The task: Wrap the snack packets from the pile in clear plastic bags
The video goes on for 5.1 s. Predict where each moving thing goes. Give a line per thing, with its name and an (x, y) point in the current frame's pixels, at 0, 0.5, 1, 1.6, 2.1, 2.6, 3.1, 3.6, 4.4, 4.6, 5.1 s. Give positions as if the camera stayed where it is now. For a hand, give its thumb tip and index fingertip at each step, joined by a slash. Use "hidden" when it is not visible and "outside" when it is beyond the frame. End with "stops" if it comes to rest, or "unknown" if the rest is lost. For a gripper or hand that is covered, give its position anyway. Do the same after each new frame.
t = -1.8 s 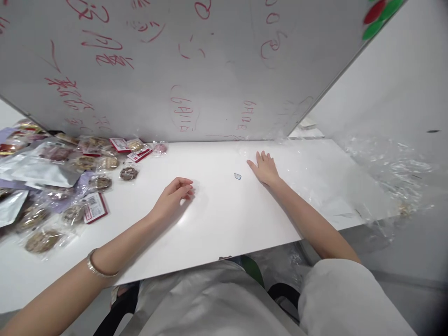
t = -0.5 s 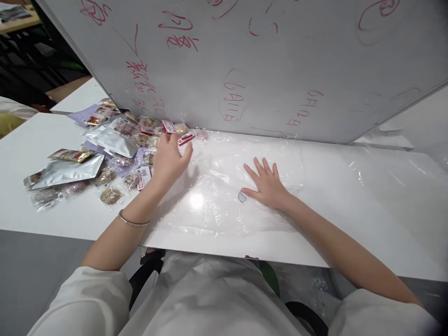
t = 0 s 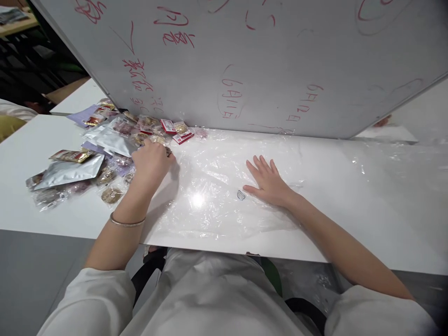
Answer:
clear plastic bag: (227, 187) (247, 183) (247, 183) (247, 183) (247, 183) (247, 183) (247, 183) (247, 183) (255, 183) (255, 186) (254, 177)
dark round snack packet: (168, 152) (238, 193) (239, 196) (247, 191) (256, 189) (251, 191) (263, 190) (259, 187) (264, 187) stops
golden round snack packet: (158, 140) (158, 140) (160, 140) (158, 141) (245, 201) (243, 201) (248, 206) (248, 206) (248, 206) (248, 206) (247, 174)
brown round snack packet: (150, 158) (150, 158) hidden hidden hidden (230, 182) (236, 185) (236, 185) (236, 185) (236, 185) (233, 179)
golden round snack packet: (181, 127) (181, 127) (181, 127) (181, 127) (181, 127) (181, 127) (181, 127) (181, 127) (181, 127) (181, 127) (244, 180)
left hand: (173, 153)/(163, 153) (213, 171)/(206, 170) (175, 144)/(157, 135) (171, 149)/(166, 143) (233, 199)/(249, 177) (230, 190)/(235, 172) (192, 138)/(190, 125) (218, 158)/(227, 142) (217, 212)/(231, 205) (207, 199)/(215, 195) (207, 164)/(208, 163)
right hand: (244, 186)/(246, 159) (249, 196)/(233, 196) (245, 203)/(235, 194) (251, 197)/(242, 184) (259, 199)/(249, 180) (242, 207)/(236, 196) (262, 184)/(267, 169) (260, 179)/(259, 163) (296, 207)/(283, 205) (303, 207)/(298, 200) (305, 184)/(310, 182)

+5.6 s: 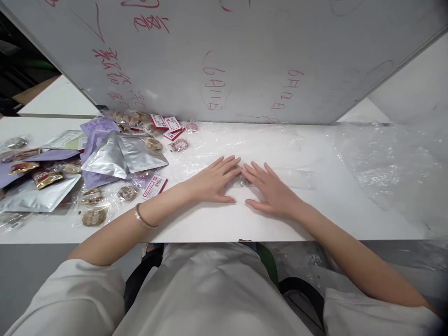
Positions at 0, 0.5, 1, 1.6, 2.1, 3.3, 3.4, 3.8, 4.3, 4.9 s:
clear plastic bag: (245, 170) (244, 171) (244, 171) (247, 166) (239, 165) (240, 169) (233, 168) (217, 168) (227, 166) (229, 163)
dark round snack packet: (254, 176) (254, 178) (263, 174) (250, 167) (254, 167) (249, 171) (247, 170) hidden hidden hidden
golden round snack packet: (237, 171) (237, 177) (241, 173) (228, 176) (233, 161) hidden hidden hidden hidden hidden
brown round snack packet: (224, 175) (226, 178) (228, 172) (221, 162) (219, 164) hidden hidden hidden hidden hidden
left hand: (234, 198)/(245, 169) (228, 190)/(238, 169) (208, 175)/(214, 179) (200, 172)/(210, 157) (192, 163)/(196, 168) (232, 187)/(237, 168) (231, 186)/(236, 168) (200, 175)/(211, 161) (217, 170)/(220, 154) (220, 177)/(235, 169)
right hand: (250, 196)/(245, 167) (266, 185)/(249, 168) (284, 173)/(275, 176) (284, 171)/(285, 154) (282, 168)/(280, 176) (273, 146)/(272, 148) unknown

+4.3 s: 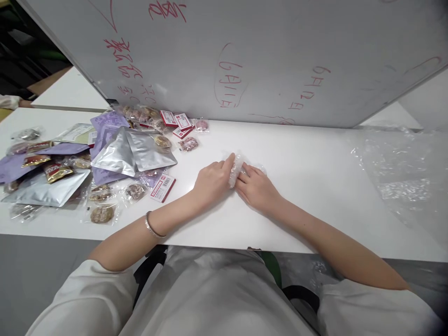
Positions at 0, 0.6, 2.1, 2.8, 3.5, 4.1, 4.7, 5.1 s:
clear plastic bag: (238, 169) (241, 166) (374, 125) stops
clear plastic bag: hidden hidden (417, 183) (238, 171) (242, 191) (246, 205) (241, 196) (253, 189)
left hand: (227, 172)/(231, 155) (230, 180)/(246, 171) (231, 168)/(233, 162) (223, 156)/(218, 159) (201, 137)/(205, 137) (224, 162)/(226, 156) (195, 152)/(193, 137) (183, 153)/(183, 139)
right hand: (236, 185)/(227, 183) (252, 192)/(239, 164) (352, 159)/(363, 158) (261, 157)/(261, 153) (305, 188)/(306, 185) (269, 170)/(278, 172) (240, 181)/(246, 161) (255, 181)/(249, 155)

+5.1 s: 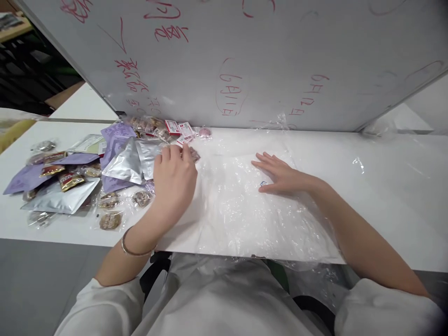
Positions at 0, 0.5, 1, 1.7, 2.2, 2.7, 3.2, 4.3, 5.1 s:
clear plastic bag: (255, 196) (249, 192) (250, 191) (250, 191) (250, 191) (250, 191) (251, 183) (250, 176) (250, 170)
pink snack packet: (193, 154) (226, 173) (258, 192) (260, 196) (263, 199) hidden hidden hidden hidden
silver foil pouch with green label: (125, 163) (125, 163) (125, 163) (151, 137) (256, 188) (251, 186) (250, 189) (252, 187) (249, 183)
left hand: (187, 162)/(187, 148) (188, 153)/(190, 138) (206, 157)/(198, 154) (154, 148)/(146, 139) (235, 195)/(257, 191) (240, 212)/(250, 200) (223, 212)/(234, 207) (224, 191)/(214, 193) (232, 195)/(250, 183)
right hand: (258, 187)/(251, 161) (241, 201)/(235, 174) (256, 191)/(258, 190) (260, 183)/(263, 187) (272, 194)/(268, 202) (248, 262)/(251, 226) (304, 214)/(301, 216) (320, 194)/(313, 202) (264, 212)/(257, 178)

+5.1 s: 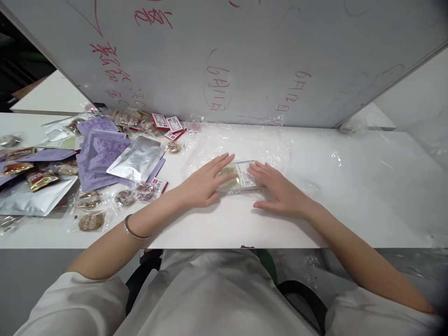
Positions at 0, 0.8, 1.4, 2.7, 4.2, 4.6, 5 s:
clear plastic bag: (238, 163) (239, 166) (241, 166) (237, 172) (240, 168) stops
pink snack packet: hidden hidden hidden (251, 181) (257, 172) stops
silver foil pouch with green label: (238, 176) (240, 184) (239, 177) (235, 181) (240, 166) (237, 172) (233, 171)
left hand: (221, 189)/(238, 176) (222, 173)/(226, 170) (216, 184)/(227, 179) (200, 180)/(215, 169) (199, 162)/(201, 166) (209, 172)/(213, 163) (201, 177)/(212, 169)
right hand: (252, 204)/(246, 171) (259, 171)/(256, 166) (261, 186)/(248, 183) unknown

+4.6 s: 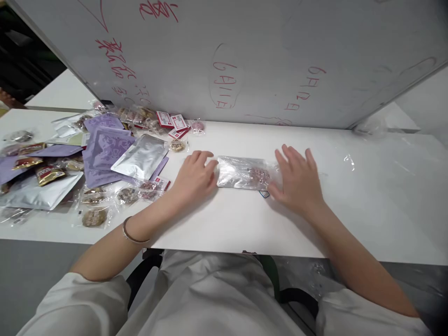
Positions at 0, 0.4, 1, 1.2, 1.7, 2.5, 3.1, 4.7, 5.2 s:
clear plastic bag: (245, 174) (245, 173) (259, 174) (255, 174) (257, 172) (239, 172) (241, 174) (406, 122) (406, 122)
clear plastic bag: hidden hidden hidden hidden hidden hidden hidden (406, 190) (320, 187)
left hand: (212, 172)/(216, 163) (204, 177)/(215, 169) (225, 177)/(243, 166) (234, 179)/(242, 167) (244, 188)/(251, 175) (248, 199)/(255, 172) (228, 190)/(248, 177) (233, 174)/(235, 173) (220, 151)/(219, 156)
right hand: (272, 180)/(272, 152) (245, 194)/(243, 163) (240, 195)/(229, 180) (270, 163)/(268, 160) (283, 163)/(294, 164) (245, 191)/(239, 182) (260, 195)/(251, 182) (334, 160)/(344, 165) unknown

